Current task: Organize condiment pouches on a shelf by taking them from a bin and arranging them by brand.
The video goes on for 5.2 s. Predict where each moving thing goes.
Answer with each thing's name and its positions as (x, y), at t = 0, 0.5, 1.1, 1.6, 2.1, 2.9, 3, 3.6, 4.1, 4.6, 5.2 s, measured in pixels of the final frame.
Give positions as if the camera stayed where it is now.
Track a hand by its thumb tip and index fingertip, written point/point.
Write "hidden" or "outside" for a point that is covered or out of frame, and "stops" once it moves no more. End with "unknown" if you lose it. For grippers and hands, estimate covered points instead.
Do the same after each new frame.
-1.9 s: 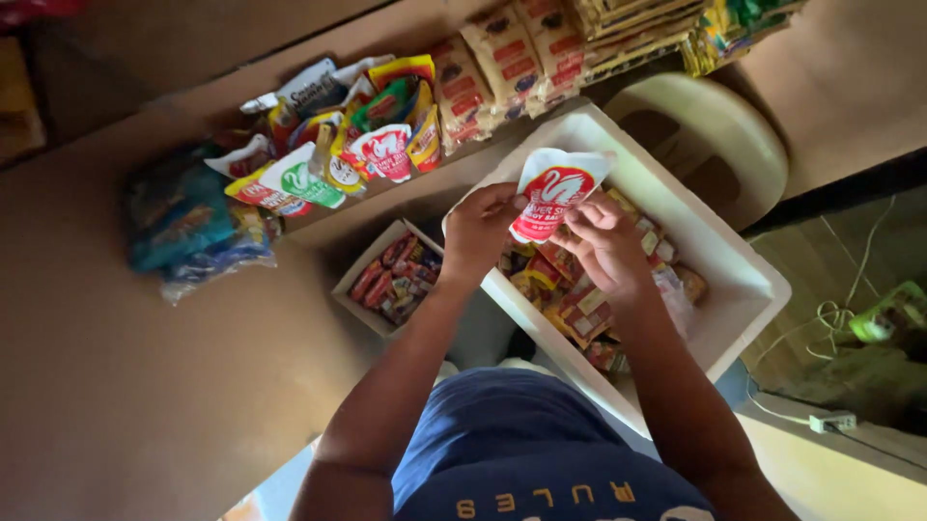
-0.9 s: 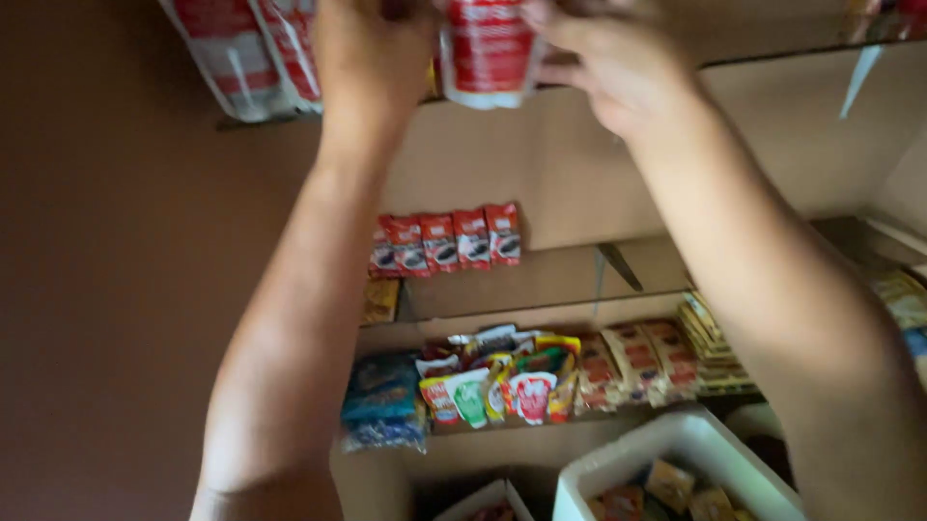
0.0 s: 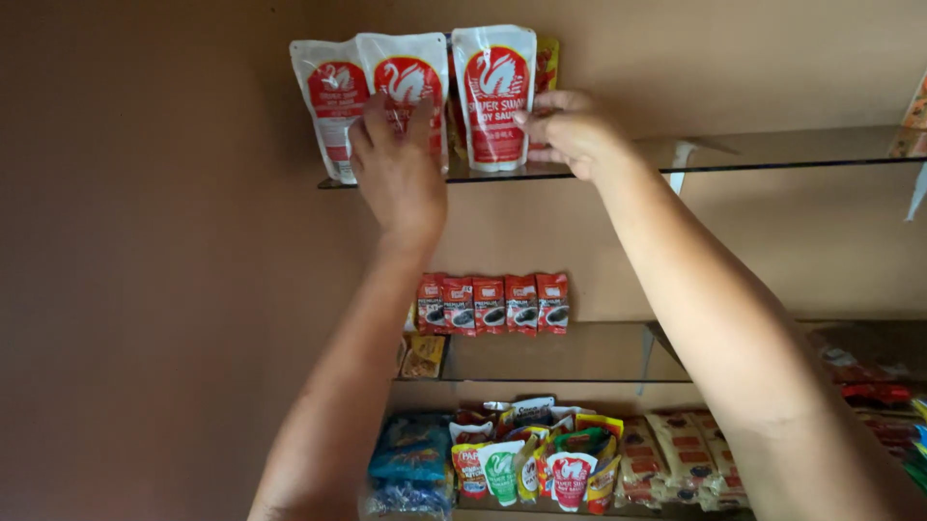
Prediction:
white and red Silver Swan soy sauce pouch: (495, 98) (489, 101) (486, 111) (483, 174) stops
left hand: (434, 153)/(424, 98) (437, 166)/(429, 102) (463, 166)/(445, 109) (478, 200)/(465, 151) (686, 464)/(672, 457) outside outside outside outside outside outside
right hand: (514, 115)/(522, 107) (486, 146)/(494, 124) (484, 154)/(495, 132) (534, 206)/(554, 179) (745, 506)/(746, 499) outside outside outside outside outside outside

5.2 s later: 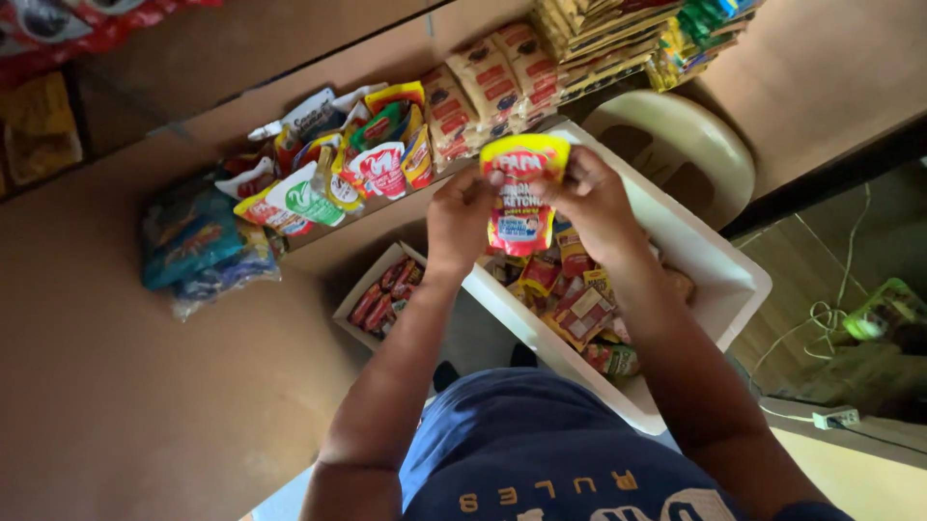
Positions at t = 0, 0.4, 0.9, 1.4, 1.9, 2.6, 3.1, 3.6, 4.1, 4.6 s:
red and yellow Papa banana ketchup pouch: (521, 194) (522, 173) (503, 97) hidden hidden hidden hidden hidden hidden hidden
left hand: (499, 176)/(499, 186) (497, 189)/(505, 194) (470, 125)/(468, 115) unknown
right hand: (539, 181)/(545, 163) (550, 178)/(547, 171) (550, 136)/(544, 119) unknown

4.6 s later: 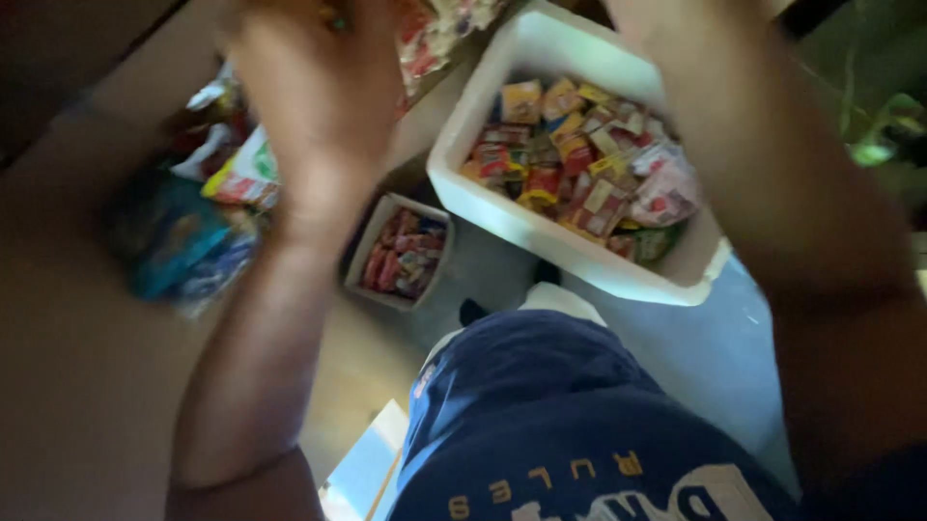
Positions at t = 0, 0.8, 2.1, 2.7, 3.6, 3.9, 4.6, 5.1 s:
yellow and red Datu Puti pouch: (540, 182) (544, 193) (535, 139) (558, 147) (545, 65) outside hidden hidden
left hand: outside/(359, 18) (537, 202)/(526, 206) (563, 165)/(530, 143) (533, 139)/(533, 135) (509, 127)/(505, 100) outside unknown
right hand: (516, 1)/outside (539, 214)/(546, 200) (548, 182)/(553, 152) (583, 135)/(583, 125) (581, 102)/(573, 49) outside unknown

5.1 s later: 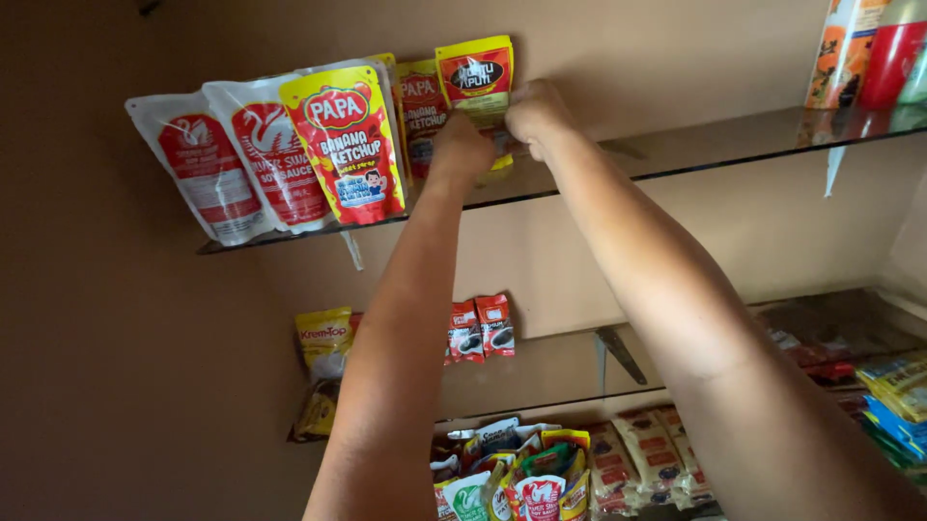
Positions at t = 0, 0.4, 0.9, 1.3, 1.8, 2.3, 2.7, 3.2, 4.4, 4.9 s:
left hand: (485, 140)/(475, 128) (492, 145)/(481, 132) (491, 146)/(477, 140) (499, 221)/(491, 219) outside outside outside outside outside outside
right hand: (511, 118)/(501, 112) (521, 122)/(513, 117) (509, 136)/(525, 109) (565, 269)/(569, 243) outside outside outside outside outside outside

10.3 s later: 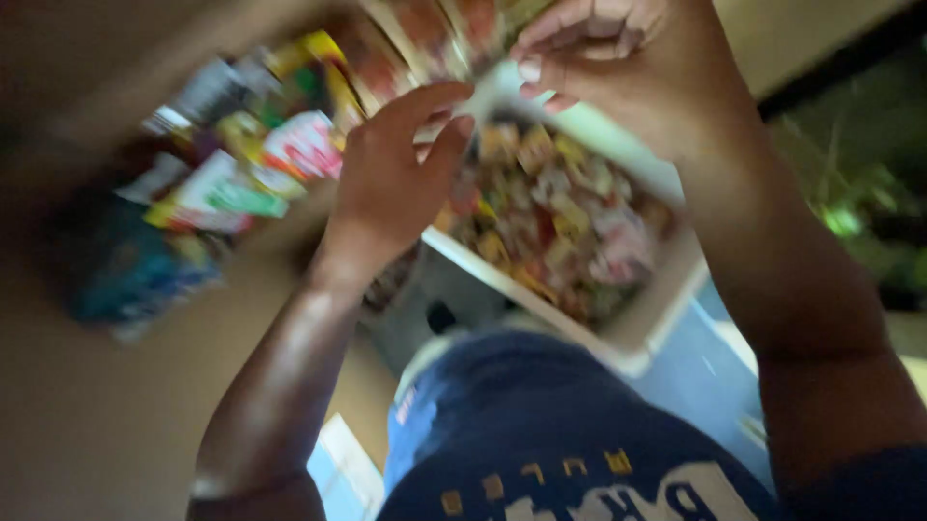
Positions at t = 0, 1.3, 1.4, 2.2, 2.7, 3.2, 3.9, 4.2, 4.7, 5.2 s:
green and yellow Datu Puti vinegar pouch: hidden (527, 184) (529, 191) (563, 176) (576, 136) (555, 172) (569, 167) (569, 152) outside hidden
left hand: (464, 130)/(466, 93) (509, 196)/(506, 180) (509, 190)/(503, 177) (558, 161)/(553, 159) (558, 159)/(542, 133) (545, 153)/(557, 146) (542, 179)/(547, 170) (539, 166)/(538, 159) (544, 26)/(533, 14) unknown
right hand: (533, 71)/(529, 53) (516, 192)/(525, 192) (527, 196)/(530, 196) (573, 169)/(568, 153) (583, 155)/(581, 142) (583, 168)/(575, 158) (600, 165)/(588, 163) (603, 158)/(594, 153) outside unknown

